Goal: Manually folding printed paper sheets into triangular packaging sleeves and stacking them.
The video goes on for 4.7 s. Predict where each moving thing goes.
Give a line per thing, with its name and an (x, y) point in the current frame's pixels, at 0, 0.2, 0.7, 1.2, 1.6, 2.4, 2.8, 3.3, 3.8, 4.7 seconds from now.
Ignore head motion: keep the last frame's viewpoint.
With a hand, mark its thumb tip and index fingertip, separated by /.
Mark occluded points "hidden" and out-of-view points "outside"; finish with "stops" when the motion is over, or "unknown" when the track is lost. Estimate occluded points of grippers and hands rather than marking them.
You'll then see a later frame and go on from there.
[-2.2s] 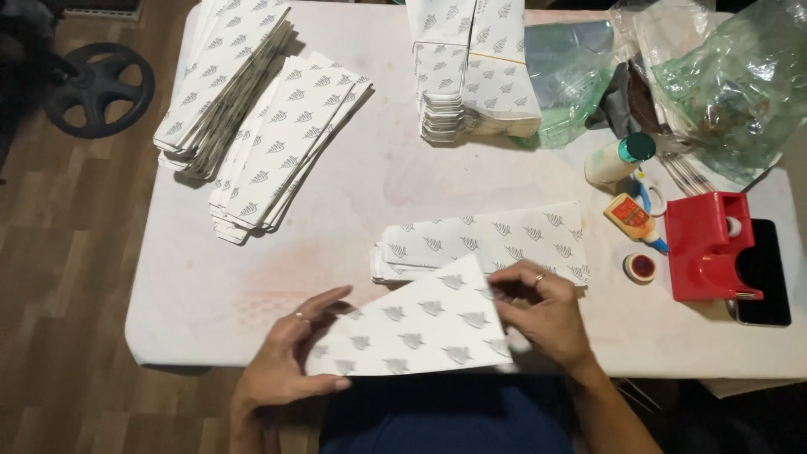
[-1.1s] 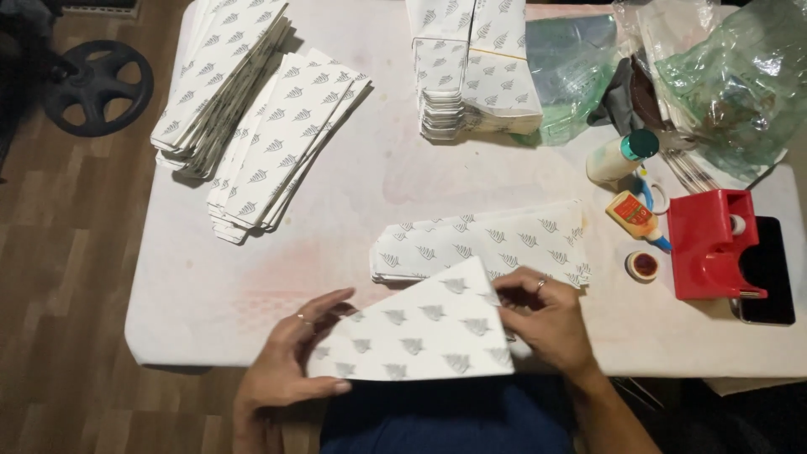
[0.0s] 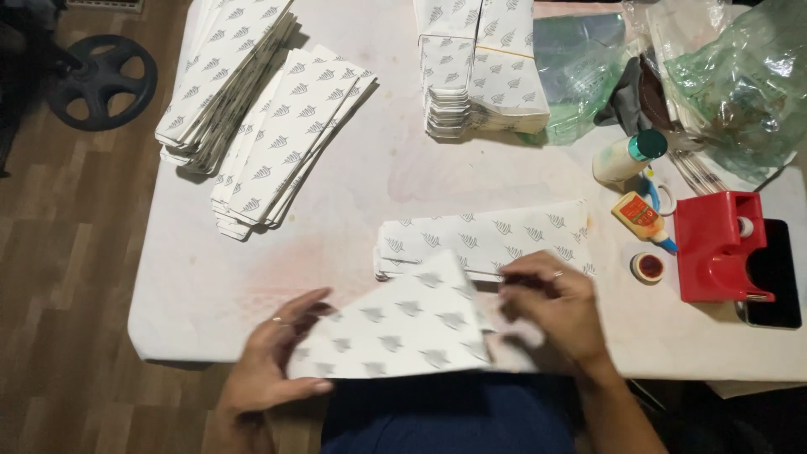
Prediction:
bunch of nested leaf-print paper sleeves: (397, 325) (424, 328) (301, 310) (417, 329) (405, 325) (420, 329) (413, 325) (312, 324) (429, 333) (376, 338)
leaf-print paper sleeve: hidden (437, 326) (505, 258) (485, 238) (485, 238) hidden hidden hidden hidden hidden
leaf-print paper sleeve: hidden hidden hidden (432, 327) (491, 305) (486, 240) (486, 240) hidden hidden hidden
leaf-print paper sleeve: hidden hidden hidden hidden hidden (435, 326) (490, 309) (487, 247) (487, 247) hidden
leaf-print paper sleeve: hidden hidden hidden hidden hidden hidden hidden hidden (458, 330) (486, 242)
left hand: (328, 385)/(322, 298) (360, 384)/(357, 290) (252, 382)/(242, 323) (350, 382)/(346, 290) (341, 378)/(335, 288) (353, 380)/(353, 288) (349, 377)/(345, 288) (252, 394)/(239, 308) (367, 384)/(365, 292) (313, 388)/(304, 297)
right hand: (509, 288)/(509, 269) (499, 295)/(497, 284) (578, 254)/(582, 235) (495, 300)/(497, 282) (530, 284)/(531, 264) (495, 302)/(497, 288) (533, 285)/(533, 268) (604, 237)/(601, 226) (519, 301)/(516, 289) (534, 282)/(532, 265)

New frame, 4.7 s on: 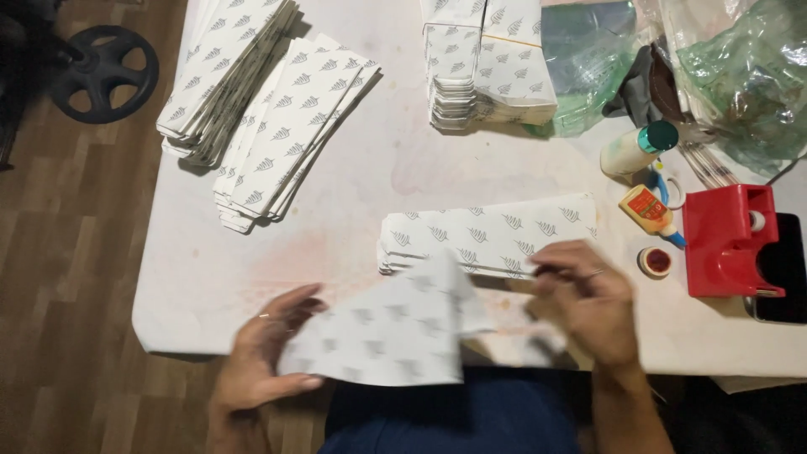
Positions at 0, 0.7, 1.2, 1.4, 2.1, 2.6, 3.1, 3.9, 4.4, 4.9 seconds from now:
bunch of nested leaf-print paper sleeves: (381, 332) (498, 258) (495, 236) (493, 236) (486, 241) (486, 241) (486, 241) hidden hidden hidden
bunch of nested leaf-print paper sleeves: hidden hidden hidden hidden hidden (302, 123) (302, 115) (454, 244) (445, 287) (265, 295)
leaf-print paper sleeve: hidden hidden hidden hidden hidden hidden hidden hidden (496, 268) (492, 241)
left hand: (318, 382)/(309, 291) (440, 300)/(448, 222) (470, 291)/(487, 204) (448, 288)/(483, 199) (487, 270)/(476, 210) (459, 258)/(458, 215) (309, 168)/(268, 116) (384, 318)/(392, 236) (383, 342)/(392, 266) (243, 379)/(224, 292)
right hand: (540, 276)/(539, 259) (595, 235)/(596, 233) (569, 252)/(590, 197) (525, 308)/(512, 194) (485, 271)/(479, 214) (528, 250)/(530, 212) (545, 255)/(558, 204) (568, 229)/(561, 193) (543, 256)/(544, 237) (606, 229)/(601, 223)

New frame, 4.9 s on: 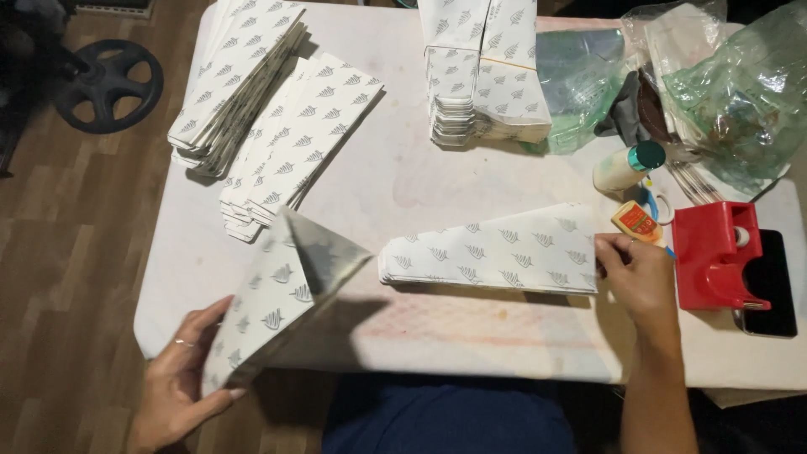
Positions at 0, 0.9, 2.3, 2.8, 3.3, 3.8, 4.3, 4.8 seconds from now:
bunch of nested leaf-print paper sleeves: (271, 303) (450, 322) (426, 333) (329, 335) (430, 335) (260, 322) (430, 340) (367, 329)
leaf-print paper sleeve: hidden (465, 317) (480, 255) hidden hidden hidden hidden hidden
leaf-print paper sleeve: hidden hidden (502, 314) (491, 273) (539, 276) stops
leaf-print paper sleeve: hidden hidden hidden hidden (457, 332) (502, 267) (492, 265) hidden
leaf-print paper sleeve: hidden hidden hidden hidden hidden hidden (445, 336) (492, 303)
left hand: (247, 386)/(232, 300) (393, 378)/(399, 293) (370, 388)/(377, 301) (291, 406)/(290, 316) (372, 388)/(382, 303) (225, 399)/(220, 368) (370, 392)/(381, 308) (315, 386)/(314, 308)
right hand: (601, 243)/(597, 237) (523, 291)/(521, 279) (542, 283)/(540, 270) (585, 250)/(584, 247) (512, 300)/(505, 285) (603, 242)/(595, 233) (498, 311)/(499, 299) (554, 276)/(551, 266)

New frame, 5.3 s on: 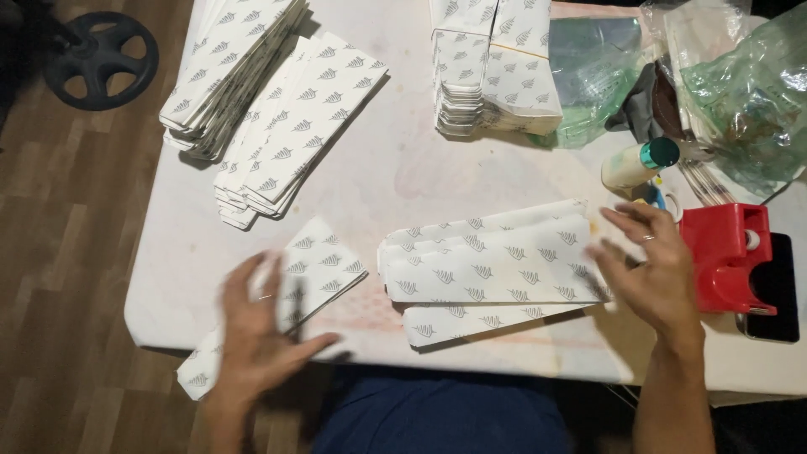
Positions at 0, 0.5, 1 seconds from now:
leaf-print paper sleeve: (494, 265) (489, 256) (486, 250)
left hand: (342, 341)/(283, 255) (448, 307)/(472, 210) (437, 286)/(459, 209)
right hand: (588, 260)/(601, 212) (541, 306)/(492, 219) (541, 291)/(493, 207)

